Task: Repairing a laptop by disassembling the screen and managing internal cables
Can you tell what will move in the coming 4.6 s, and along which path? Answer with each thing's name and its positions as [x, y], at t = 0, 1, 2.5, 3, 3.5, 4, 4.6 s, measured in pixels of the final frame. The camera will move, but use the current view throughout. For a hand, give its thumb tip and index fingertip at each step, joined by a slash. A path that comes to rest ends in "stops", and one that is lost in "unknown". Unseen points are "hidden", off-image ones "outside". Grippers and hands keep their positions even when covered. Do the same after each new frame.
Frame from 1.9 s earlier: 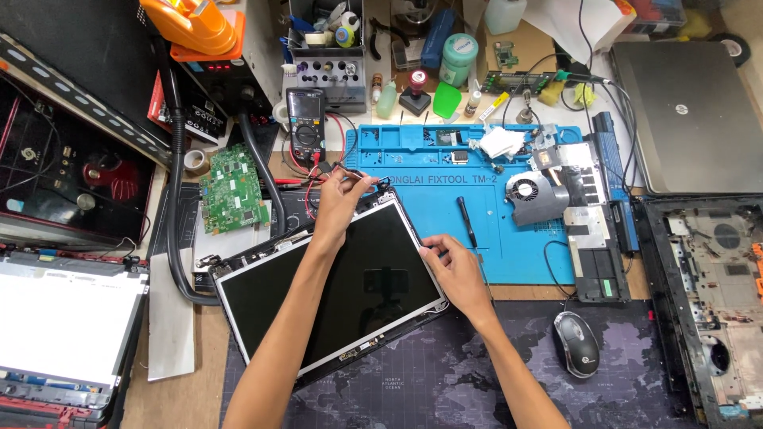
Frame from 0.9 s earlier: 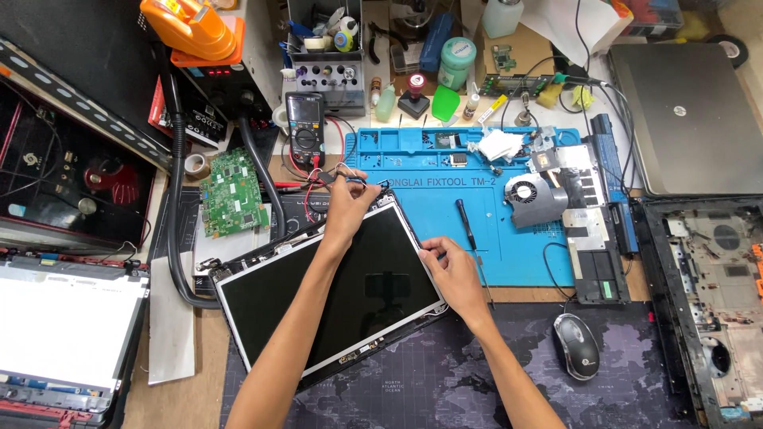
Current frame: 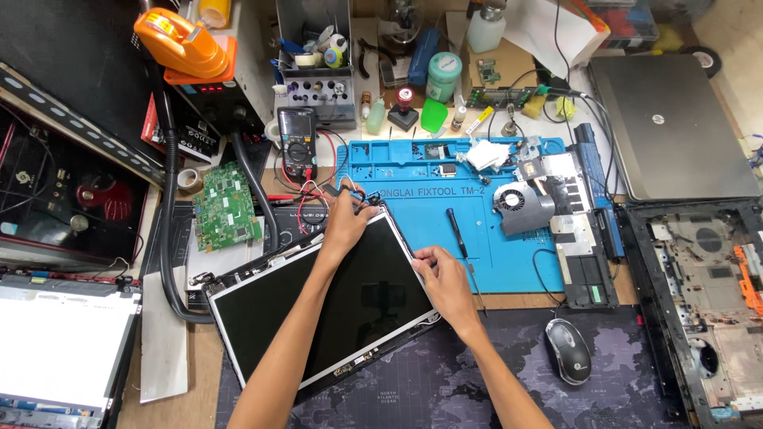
thin metal hinge bracket: [403, 243] [404, 243] [401, 243] [405, 235] [417, 238] [425, 257] [424, 256]
right hand: [414, 262]/[413, 259] [418, 274]/[415, 258] [399, 231]/[406, 215] [392, 186]/[388, 181] [397, 193]/[407, 180] [399, 192]/[408, 169] [391, 185]/[405, 172]

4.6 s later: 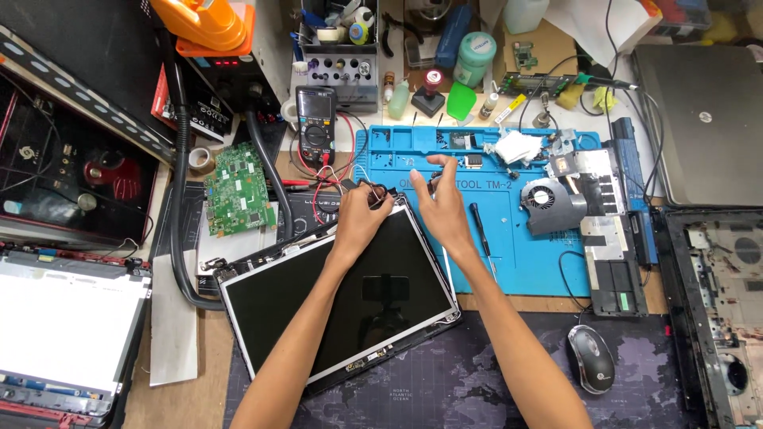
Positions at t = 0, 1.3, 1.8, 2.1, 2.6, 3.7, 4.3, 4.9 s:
thin metal hinge bracket: [445, 254] [442, 247] [451, 279] [451, 283] [451, 282] [450, 276] [421, 214] [431, 240]
right hand: [415, 177]/[429, 163] [423, 177]/[422, 167] [409, 199]/[440, 159] [400, 209]/[397, 202] [398, 208]/[398, 202] [407, 212]/[401, 188] [424, 209]/[430, 184] [420, 207]/[421, 192]

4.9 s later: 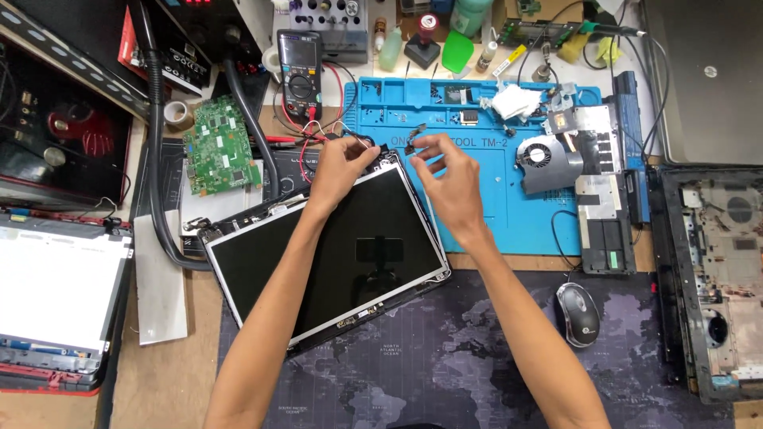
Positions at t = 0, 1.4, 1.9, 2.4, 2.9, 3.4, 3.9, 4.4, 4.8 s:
thin metal hinge bracket: [423, 197] [418, 187] [428, 183] [443, 195] [416, 201] stops
left hand: [380, 151]/[377, 153] [377, 158]/[372, 154] [420, 156]/[416, 132] [450, 156]/[439, 140] [400, 152]/[392, 146] [391, 160]/[392, 142] [360, 152]/[366, 142] [385, 179]/[388, 157] [386, 185]/[388, 162]
right hand: [413, 161]/[414, 146] [410, 166]/[412, 145] [432, 238]/[433, 235] [443, 255]/[440, 250] [438, 257]/[437, 251] [440, 260]/[437, 249] [441, 258]/[438, 245] stops

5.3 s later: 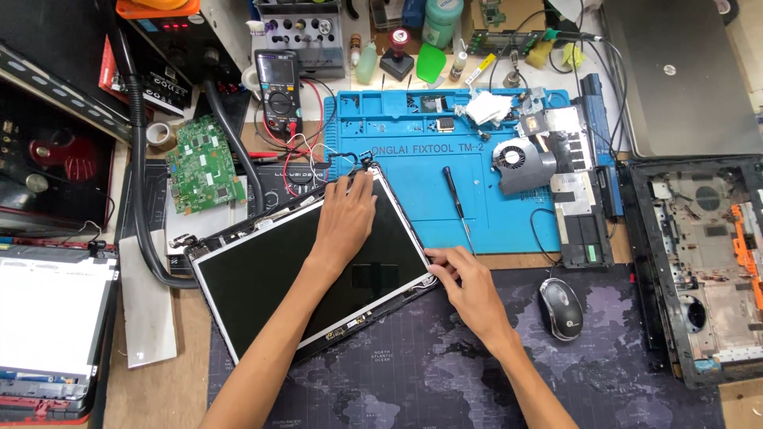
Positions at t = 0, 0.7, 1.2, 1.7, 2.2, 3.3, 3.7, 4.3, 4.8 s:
black-handled screwdriver: [458, 204] [458, 204] [458, 200] [493, 203] [478, 212] [478, 210] [479, 212] [476, 205] [483, 196]
thin metal hinge bracket: [401, 209] [403, 215] [409, 224] stops
left hand: [374, 198]/[369, 175] [393, 207]/[392, 184] [395, 214]/[394, 190] [411, 170]/[413, 163] [422, 120]/[428, 123] [421, 123]/[427, 116] [427, 156]/[428, 145] [420, 170]/[424, 159] [420, 165]/[421, 163]
right hand: [431, 268]/[424, 250] [431, 265]/[425, 254] [445, 192]/[458, 173] [498, 165]/[491, 157] [487, 181]/[482, 166] [487, 183]/[481, 170] [489, 182]/[483, 170] [499, 184]/[499, 171] [513, 181]/[515, 169]

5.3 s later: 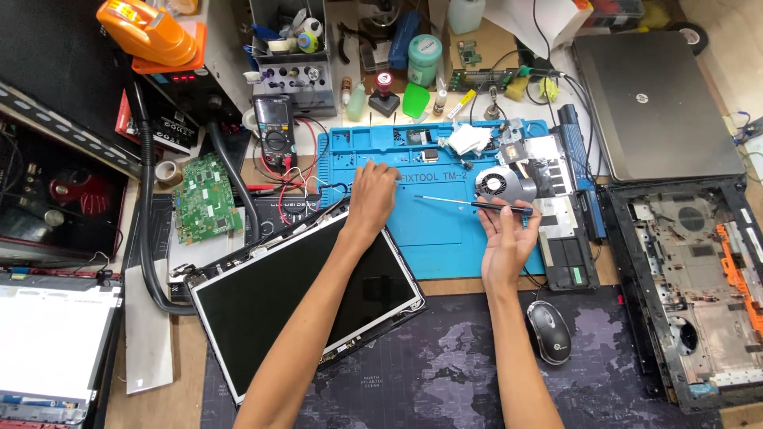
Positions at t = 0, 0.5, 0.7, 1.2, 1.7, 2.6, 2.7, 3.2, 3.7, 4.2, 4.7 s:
laptop screen assembly: [305, 294] [305, 294] [305, 294] [305, 294] [305, 294] [305, 294] [305, 294] [305, 294] [312, 296] [301, 292] [283, 278]
black-handled screwdriver: [482, 205] [478, 204] [477, 203] [470, 208] [469, 207] [409, 236] [410, 242] [460, 236] stops
left hand: [393, 183]/[399, 180] [403, 188]/[402, 186] [400, 187]/[401, 187] [400, 208]/[393, 201] [393, 202]/[389, 199] [357, 198]/[355, 176] [361, 207]/[338, 171] [255, 299]/[243, 280] [227, 320]/[203, 309] [210, 323]/[199, 311] [210, 298]/[195, 292]
right hand: [507, 207]/[518, 202] [505, 207]/[517, 203] [505, 208]/[515, 206] [500, 211]/[505, 208] [498, 209]/[506, 206] [416, 248]/[414, 241] [417, 250]/[413, 243] [459, 248]/[466, 242] [400, 263]/[406, 246] [385, 255]/[388, 246] [375, 238]/[368, 231]

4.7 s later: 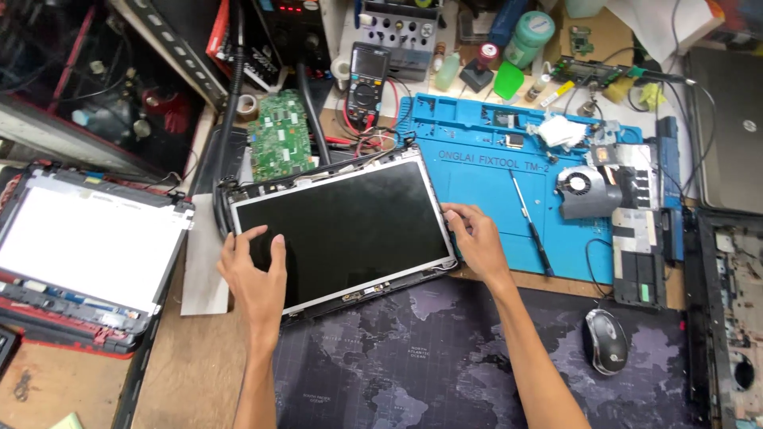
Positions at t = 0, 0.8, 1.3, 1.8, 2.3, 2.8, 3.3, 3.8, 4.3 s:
left hand: [282, 241]/[267, 231] [412, 270]/[449, 248] [407, 276]/[448, 247] [409, 281]/[451, 249] [406, 276]/[455, 249] [400, 279]/[454, 248] [415, 277]/[455, 247] [409, 284]/[453, 246] [398, 281]/[451, 241]
right hand: [448, 214]/[439, 205] [445, 296]/[435, 268] [442, 303]/[430, 272] [443, 305]/[430, 273] [425, 318]/[434, 272] [425, 315]/[416, 275] [417, 324]/[416, 277] [414, 331]/[415, 278] [473, 267]/[472, 264]

